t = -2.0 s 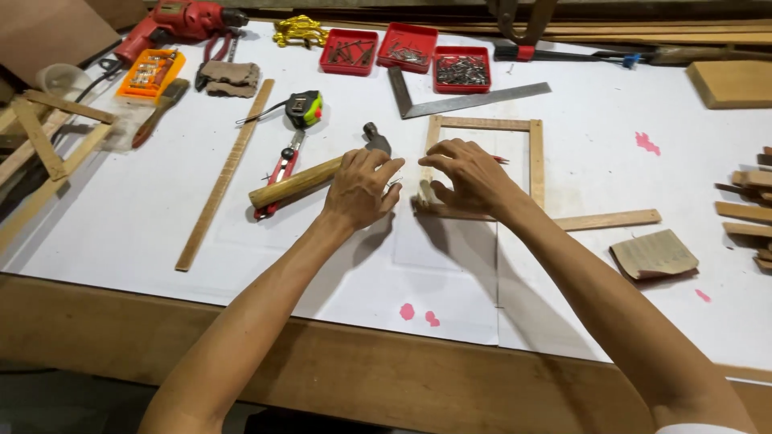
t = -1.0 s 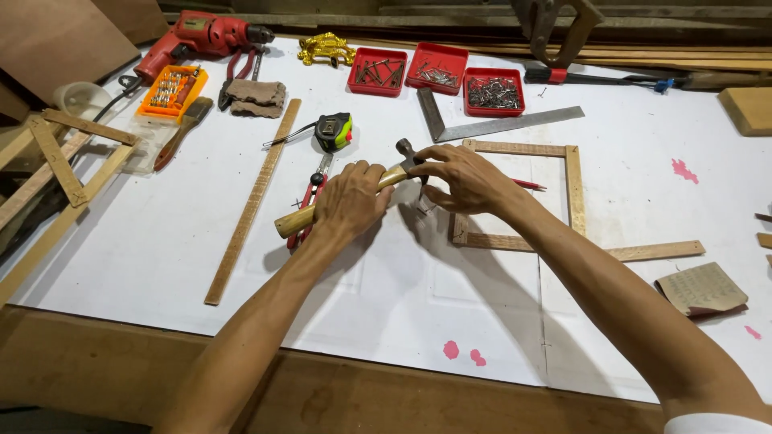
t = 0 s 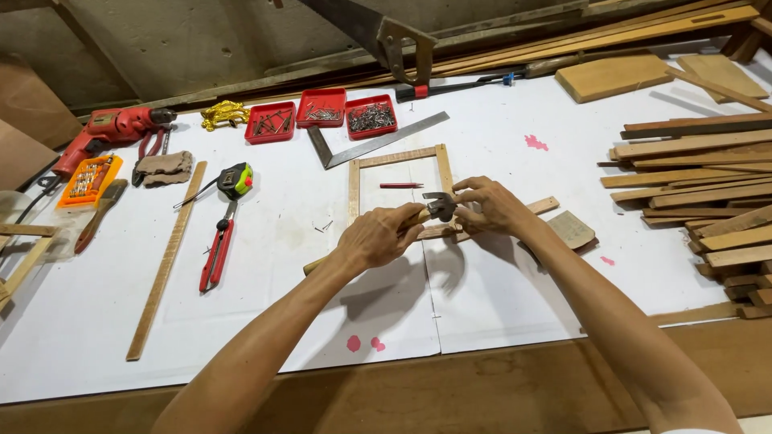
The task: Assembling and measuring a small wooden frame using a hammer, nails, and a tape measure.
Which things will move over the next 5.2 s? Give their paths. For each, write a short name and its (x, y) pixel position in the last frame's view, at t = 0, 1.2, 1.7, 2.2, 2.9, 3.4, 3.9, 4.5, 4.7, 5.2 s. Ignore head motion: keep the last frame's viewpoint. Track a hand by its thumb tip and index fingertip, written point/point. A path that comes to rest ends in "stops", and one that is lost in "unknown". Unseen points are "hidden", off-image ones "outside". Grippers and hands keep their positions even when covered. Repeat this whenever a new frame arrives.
claw hammer with wooden handle: (384, 234) (388, 232) (385, 236) (336, 240) (255, 239) stops
short wooden slat: (521, 215) (521, 215) (521, 215) (521, 215) (521, 215) (521, 215) (521, 215) (509, 217) (500, 216) (501, 211)
left hand: (421, 230)/(421, 214) (424, 232)/(426, 210) (417, 235)/(414, 223) (368, 236)/(357, 227) (278, 223)/(269, 214) (280, 223)/(268, 210) (351, 215)/(344, 201) (446, 242)/(435, 230) (441, 236)/(437, 227) (440, 237)/(432, 230)
right hand: (457, 213)/(453, 205) (455, 214)/(453, 212) (453, 217)/(452, 210) (412, 212)/(391, 198) (306, 209)/(293, 190) (310, 213)/(296, 194) (375, 207)/(361, 192) (466, 237)/(463, 226) (466, 238)/(461, 229) (440, 215)/(452, 192)

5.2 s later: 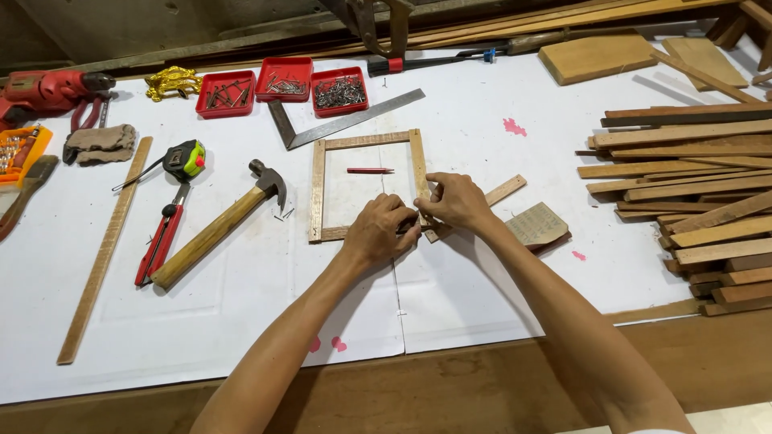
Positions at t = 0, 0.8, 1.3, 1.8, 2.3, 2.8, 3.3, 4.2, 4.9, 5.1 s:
short wooden slat: (482, 203) (478, 209) (498, 189) (460, 179) (443, 181) (428, 182) (418, 182) (368, 183) (375, 183) (375, 183)
left hand: (418, 230)/(410, 222) (415, 230)/(407, 227) (413, 229)/(407, 226) (412, 226)/(405, 224) (411, 229)/(403, 227) (369, 207)/(362, 199) (320, 209)/(310, 200) (320, 210)/(304, 207) (406, 228)/(404, 224) (418, 228)/(414, 225)
right hand: (419, 205)/(432, 180) (457, 230)/(450, 222) (469, 198)/(467, 191) (433, 188)/(432, 179) (449, 184)/(445, 178) (416, 190)/(416, 179) (388, 189)/(387, 184) (334, 191)/(332, 186) (438, 235)/(440, 222) (440, 236)/(440, 223)

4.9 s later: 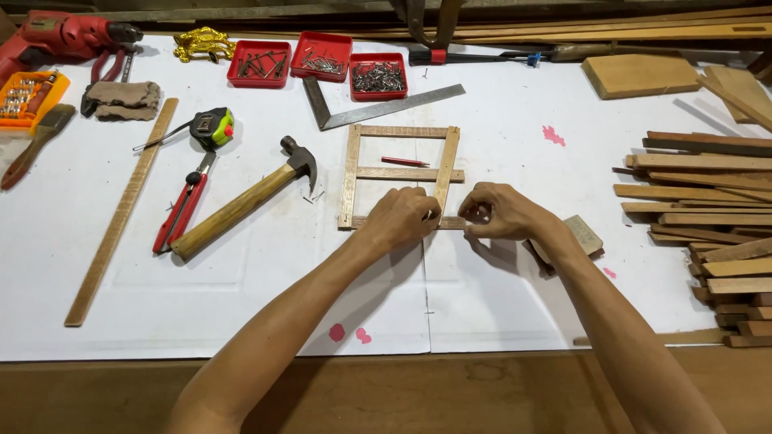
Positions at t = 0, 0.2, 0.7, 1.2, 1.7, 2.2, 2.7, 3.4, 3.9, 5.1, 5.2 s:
short wooden slat: (408, 175) (408, 175) (408, 175) (408, 175) (408, 175) (408, 175) (408, 175) (408, 175) (393, 174) stops
left hand: (436, 223)/(433, 218) (449, 224)/(444, 221) (457, 233)/(455, 224) (458, 229)/(457, 224) (464, 222)/(457, 220) (464, 222)/(457, 220) (457, 230)/(455, 227) (397, 218)/(390, 211) (345, 177)/(334, 179) (352, 177)/(337, 175) (352, 177)/(337, 173)
right hand: (467, 233)/(469, 221) (469, 234)/(469, 221) (467, 231)/(470, 221) (467, 223)/(470, 219) (461, 225)/(457, 199) (463, 223)/(457, 201) (464, 234)/(458, 204) (434, 219)/(440, 202) (383, 185)/(384, 174) (381, 172)/(381, 164) (392, 165)/(392, 154)

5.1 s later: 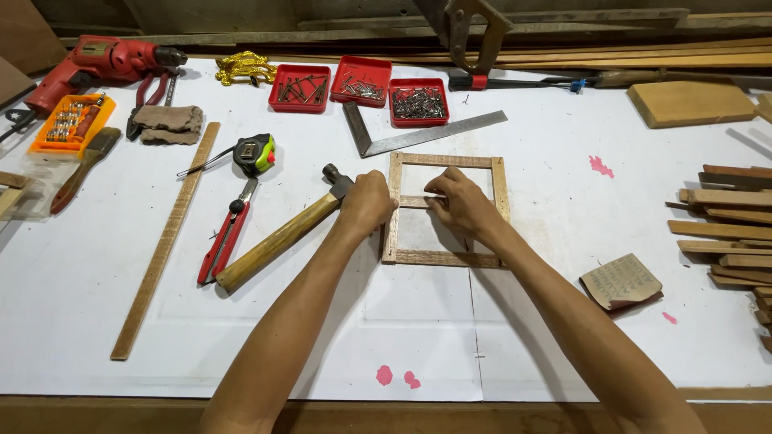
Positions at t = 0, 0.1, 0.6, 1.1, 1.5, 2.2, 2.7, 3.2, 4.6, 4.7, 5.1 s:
red pencil: (443, 191) (443, 191) (441, 197) (443, 192) (471, 188) (509, 209) (539, 226) stops
black and green tape measure: (255, 153) (255, 153) (255, 153) (255, 153) (255, 153) (255, 153) (255, 153) (255, 153) (312, 148) (344, 154) (462, 189)
left hand: (398, 205)/(382, 202) (398, 205)/(382, 199) (389, 196)/(391, 194) (419, 186)/(418, 184) (460, 185)/(453, 183) (483, 214)/(477, 211) (359, 218)/(351, 209) (284, 192)/(273, 175) (318, 167)/(307, 140) (351, 177)/(346, 144) (482, 222)/(471, 186)
right hand: (429, 201)/(428, 193) (440, 193)/(439, 182) (442, 196)/(440, 197) (442, 194)/(440, 189) (480, 195)/(481, 190) (525, 220)/(529, 208) (388, 210)/(388, 192) (303, 185)/(300, 167) (325, 148)/(311, 125) (359, 159)/(351, 133) (494, 208)/(491, 191)

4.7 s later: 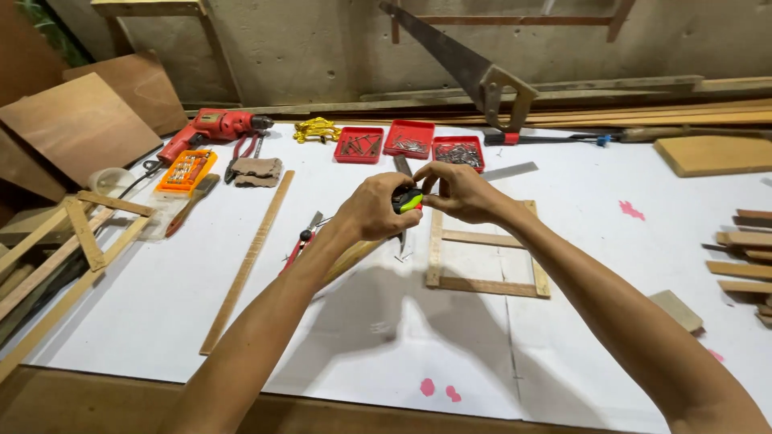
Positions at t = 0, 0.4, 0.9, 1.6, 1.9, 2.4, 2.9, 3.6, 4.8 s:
black and green tape measure: (407, 199) (508, 232) (498, 246) (481, 259) (507, 262) (518, 247) (523, 249) (527, 297) (547, 317)
left hand: (416, 215)/(411, 190) (530, 257)/(518, 226) (524, 252)/(523, 252) (519, 257)/(505, 263) (527, 236)/(528, 261) (526, 217)/(534, 238) (528, 220)/(539, 241) (532, 271)/(540, 290) (545, 283)/(529, 296)
right hand: (421, 202)/(415, 182) (540, 247)/(537, 233) (565, 270)/(568, 271) (554, 248)/(557, 249) (555, 228)/(559, 212) (542, 249)/(542, 229) (538, 248)/(540, 228) (538, 249)/(541, 225) (538, 249)/(529, 228)

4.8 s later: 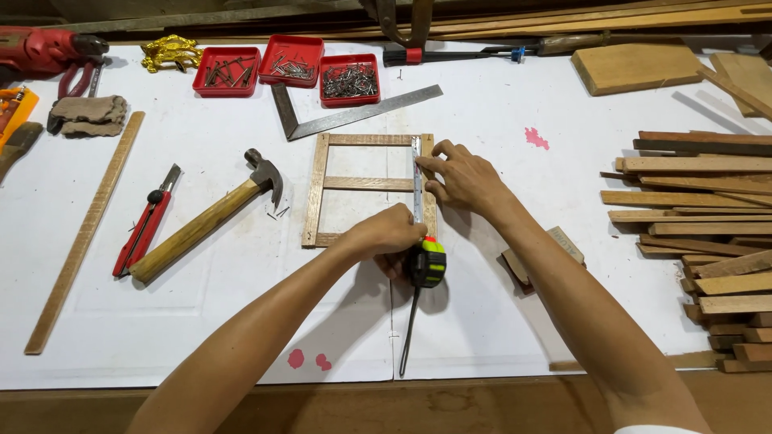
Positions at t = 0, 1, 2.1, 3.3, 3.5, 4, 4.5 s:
red pencil: hidden hidden hidden hidden (474, 204) (455, 158) (449, 165)
left hand: (422, 228)/(409, 242) (420, 249)/(417, 173) (417, 171)/(423, 162) (434, 185)/(428, 169) (434, 185)/(428, 167) (422, 173)/(430, 172) (422, 172)/(429, 169)
right hand: (426, 186)/(419, 162) (432, 187)/(425, 160) (432, 186)/(428, 155) (451, 191)/(456, 175) (483, 219)/(495, 215) (447, 172)/(451, 172) (438, 175)/(442, 173)

